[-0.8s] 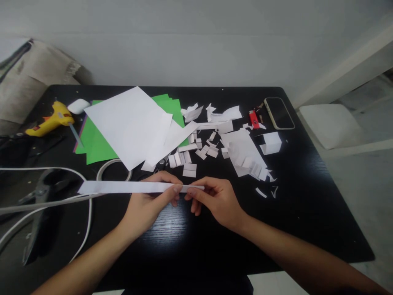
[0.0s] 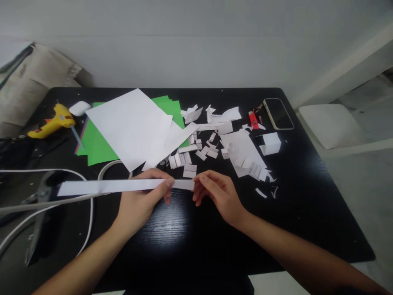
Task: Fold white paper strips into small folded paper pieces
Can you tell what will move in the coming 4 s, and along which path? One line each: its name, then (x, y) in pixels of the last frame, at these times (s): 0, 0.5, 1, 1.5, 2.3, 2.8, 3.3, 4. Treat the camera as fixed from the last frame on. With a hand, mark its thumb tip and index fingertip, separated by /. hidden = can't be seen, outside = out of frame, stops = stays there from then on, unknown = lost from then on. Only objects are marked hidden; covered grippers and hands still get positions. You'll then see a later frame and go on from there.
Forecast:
white paper strip: (130, 185) (137, 188) (142, 181) (151, 176) (156, 174) (179, 191) (175, 187) (196, 221)
left hand: (172, 179)/(171, 184) (180, 184)/(180, 190) (176, 180)/(174, 183) (173, 178)/(173, 185) (164, 173)/(164, 175) (181, 185)/(178, 190) (157, 163)/(155, 176) (185, 187)/(181, 199)
right hand: (197, 177)/(192, 183) (189, 189)/(190, 188) (190, 186)/(192, 185) (190, 187)/(190, 190) (191, 185)/(191, 188) (184, 197)/(183, 202) (185, 196)/(185, 201) (184, 200)/(183, 210)

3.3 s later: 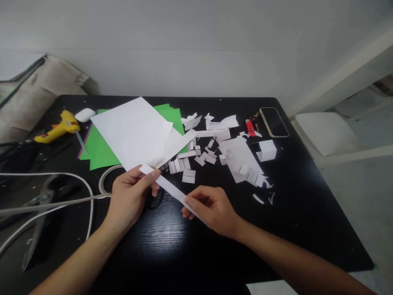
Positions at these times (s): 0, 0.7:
white paper strip: (174, 192) (194, 226)
left hand: (158, 168)/(156, 181) (184, 192)/(180, 204)
right hand: (184, 201)/(184, 206) (183, 204)/(182, 215)

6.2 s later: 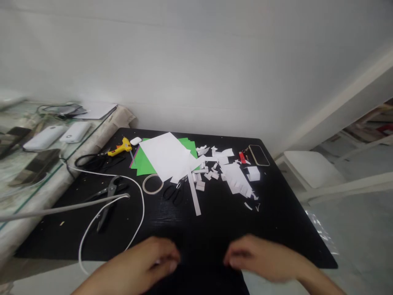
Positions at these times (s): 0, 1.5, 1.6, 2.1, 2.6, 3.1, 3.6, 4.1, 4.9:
white paper strip: (193, 193) (193, 175) (193, 176) (192, 184) (194, 191) (192, 194) (190, 195) (188, 203) (189, 205)
left hand: (177, 253)/(183, 253) (191, 176)/(190, 183) (191, 174)/(193, 178) (193, 180)/(190, 181) (198, 186)/(191, 188) (198, 192)/(192, 191) (195, 190)/(191, 187) (190, 184)/(187, 183) (192, 186)/(188, 184)
right hand: (232, 262)/(226, 264) (195, 191)/(197, 183) (195, 191)/(197, 183) (191, 194)/(196, 184) (189, 202)/(192, 192) (186, 204)/(186, 192) (188, 198)/(188, 197) (186, 207)/(187, 203) (186, 199)/(187, 199)

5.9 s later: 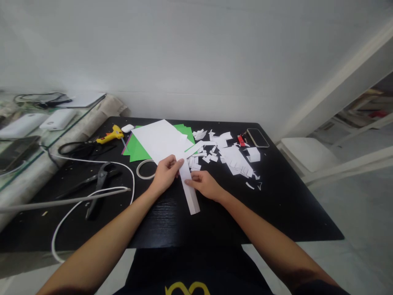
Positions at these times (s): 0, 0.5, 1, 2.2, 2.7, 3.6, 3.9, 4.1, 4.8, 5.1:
white paper strip: (189, 186) (189, 182) (189, 183) (185, 173) (185, 173) (185, 173) (185, 173) (184, 171) stops
left hand: (184, 160)/(177, 169) (191, 169)/(190, 169) (191, 169)/(187, 172) (184, 160)/(180, 166) (184, 160)/(180, 166) (184, 160)/(180, 167) (184, 161)/(180, 166) (182, 158)/(178, 163) (185, 162)/(182, 166) (188, 167)/(183, 170)

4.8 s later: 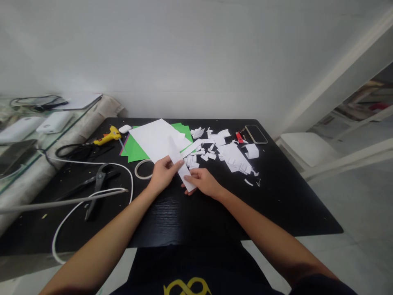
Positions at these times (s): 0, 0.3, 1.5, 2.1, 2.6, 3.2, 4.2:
white paper strip: (182, 166) (182, 168) (182, 163) (185, 167) (190, 171) (191, 178) (190, 180)
left hand: (183, 161)/(180, 165) (186, 166)/(182, 169) (185, 164)/(182, 168) (187, 167)/(184, 166) (185, 165)/(184, 161) (189, 167)/(189, 162) (190, 168)/(190, 164)
right hand: (181, 176)/(184, 179) (182, 175)/(185, 179) (186, 171)/(185, 177) (188, 170)/(191, 171) (187, 170)/(191, 166) (190, 167)/(191, 160) (190, 168)/(192, 163)

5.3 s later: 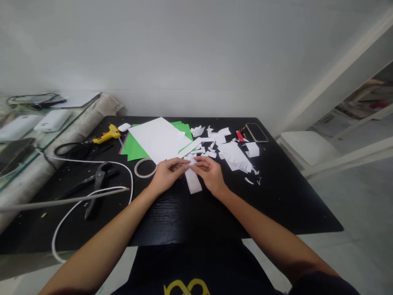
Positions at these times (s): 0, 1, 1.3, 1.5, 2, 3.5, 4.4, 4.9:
white paper strip: (193, 179) (190, 181) (184, 170) (184, 168) (181, 167) stops
left hand: (190, 167)/(190, 163) (189, 166)/(187, 169) (180, 158)/(179, 162) (177, 156)/(176, 160) (174, 154)/(173, 159) (175, 154)/(174, 158) (172, 152)/(172, 157) (172, 152)/(172, 157)
right hand: (191, 166)/(193, 159) (188, 169)/(192, 163) (181, 181)/(183, 175) (182, 178)/(186, 172) (184, 173)/(189, 177) (182, 179)/(185, 171) (184, 172)/(188, 178) (183, 173)/(188, 179)

